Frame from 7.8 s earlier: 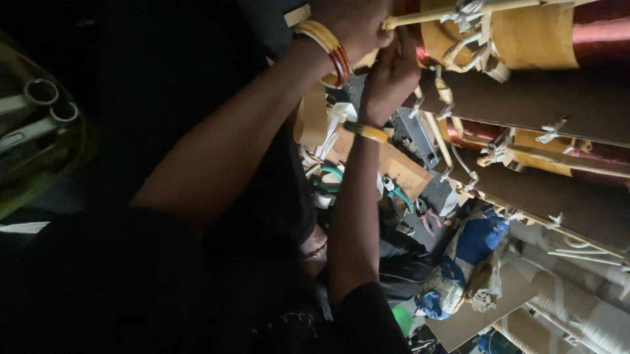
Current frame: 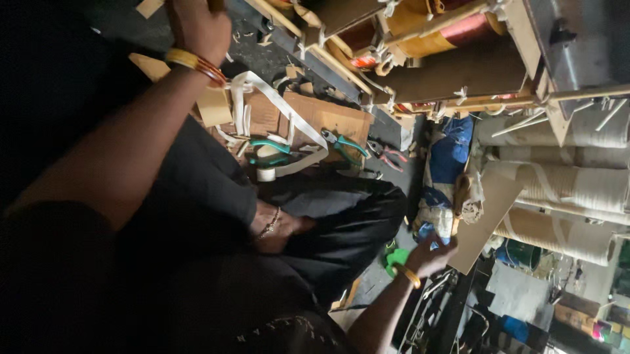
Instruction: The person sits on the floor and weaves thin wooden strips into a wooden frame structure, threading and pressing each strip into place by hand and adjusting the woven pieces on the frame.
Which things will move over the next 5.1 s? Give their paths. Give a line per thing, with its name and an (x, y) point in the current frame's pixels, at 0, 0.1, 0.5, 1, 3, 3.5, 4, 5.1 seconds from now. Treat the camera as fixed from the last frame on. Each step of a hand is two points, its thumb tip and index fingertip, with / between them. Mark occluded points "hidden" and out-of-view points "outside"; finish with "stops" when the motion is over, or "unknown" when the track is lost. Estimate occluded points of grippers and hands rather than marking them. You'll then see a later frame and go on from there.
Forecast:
long tan paper strip: (215, 106) (215, 106) (215, 106) (215, 106) (215, 106) (215, 106) (233, 100) (364, 186)
right hand: (432, 224)/(446, 228) (410, 177)/(413, 168) outside outside (247, 42)/outside (270, 23)/(254, 3) (235, 114)/(241, 99) (395, 241)/(394, 235)

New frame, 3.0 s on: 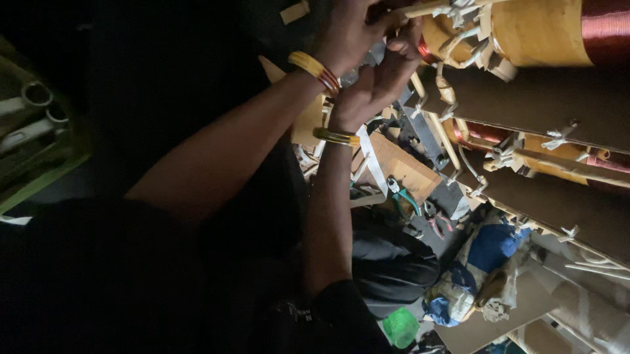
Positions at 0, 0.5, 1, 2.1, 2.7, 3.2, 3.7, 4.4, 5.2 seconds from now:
long tan paper strip: (307, 123) (307, 123) (317, 127) (413, 262) (429, 205) (458, 244) (381, 253) (399, 240) (397, 213)
right hand: (363, 73)/(392, 40) (393, 64)/(388, 41) (316, 129)/(327, 116) (406, 304)/(408, 297) (389, 305)/(408, 314) (393, 309)/(410, 315) (421, 317)/(442, 329) (417, 241)/(437, 216) (429, 221)/(447, 203)

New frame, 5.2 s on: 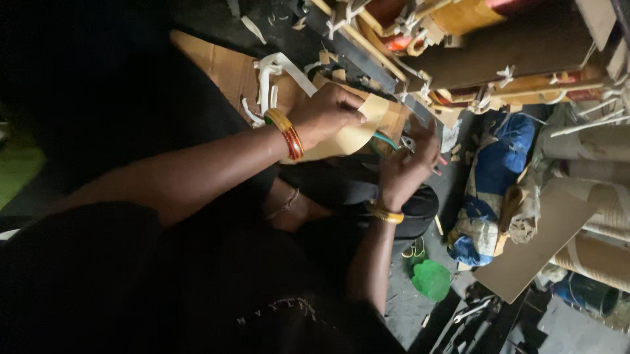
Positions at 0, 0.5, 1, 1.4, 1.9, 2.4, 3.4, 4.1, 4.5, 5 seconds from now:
long tan paper strip: (352, 136) (380, 107) (372, 106) (365, 104) (364, 107) (350, 118) (363, 120) (409, 130) (469, 90) (439, 80)
left hand: (364, 121)/(358, 123) (385, 76)/(397, 66) (414, 66)/(409, 61) (419, 53)/(418, 49) (424, 49)/(426, 44) (436, 53)/(437, 44) (428, 61)/(427, 51) (397, 79)/(421, 70) (431, 74)/(420, 73) (394, 69)/(394, 59)
right hand: (399, 144)/(408, 119) (399, 90)/(392, 81) (413, 75)/(406, 55) (408, 75)/(404, 63) (414, 71)/(406, 58) (398, 77)/(390, 75) (393, 87)/(396, 79) (433, 83)/(425, 79) (461, 116)/(446, 105) (421, 84)/(424, 75)

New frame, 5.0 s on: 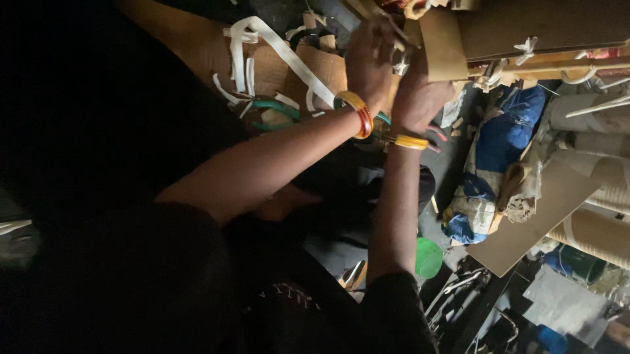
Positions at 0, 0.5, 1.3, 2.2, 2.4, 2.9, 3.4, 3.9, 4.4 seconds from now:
long tan paper strip: (443, 47) (407, 48) (404, 69) (468, 36) (451, 33) (406, 44) (405, 77) (416, 63) (394, 23)
left hand: (392, 33)/(393, 21) (417, 58)/(421, 39) (391, 94)/(394, 74) (438, 1)/(440, 32) (375, 46)/(386, 44) (417, 34)/(415, 34) (419, 49)/(404, 61) (412, 34)/(412, 49) (413, 38)/(420, 37)
right hand: (422, 52)/(426, 41) (417, 43)/(433, 26) (427, 46)/(435, 16) (384, 72)/(409, 47) (418, 54)/(423, 21) (416, 25)/(427, 6) (422, 56)/(419, 30) (418, 57)/(425, 43) (440, 27)/(452, 19)

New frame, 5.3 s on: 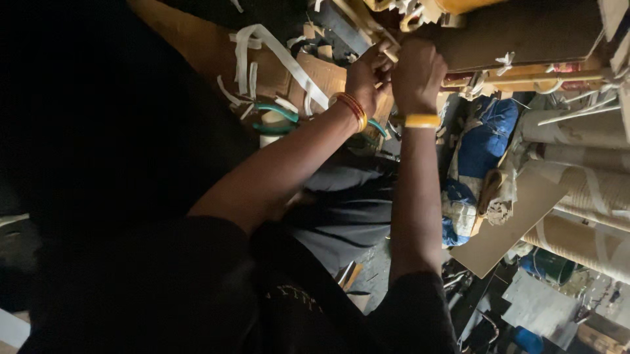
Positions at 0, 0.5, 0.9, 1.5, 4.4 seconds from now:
long tan paper strip: (391, 54) (390, 70) (401, 45) (411, 64) hidden
left hand: (384, 42)/(389, 45) (397, 58)/(385, 70) (387, 35)/(398, 42) (398, 55)/(414, 41) (422, 55)/(420, 55)
right hand: (406, 56)/(411, 54) (408, 49)/(403, 45) (415, 54)/(412, 55) (404, 104)/(416, 88) (407, 257)/(439, 253)

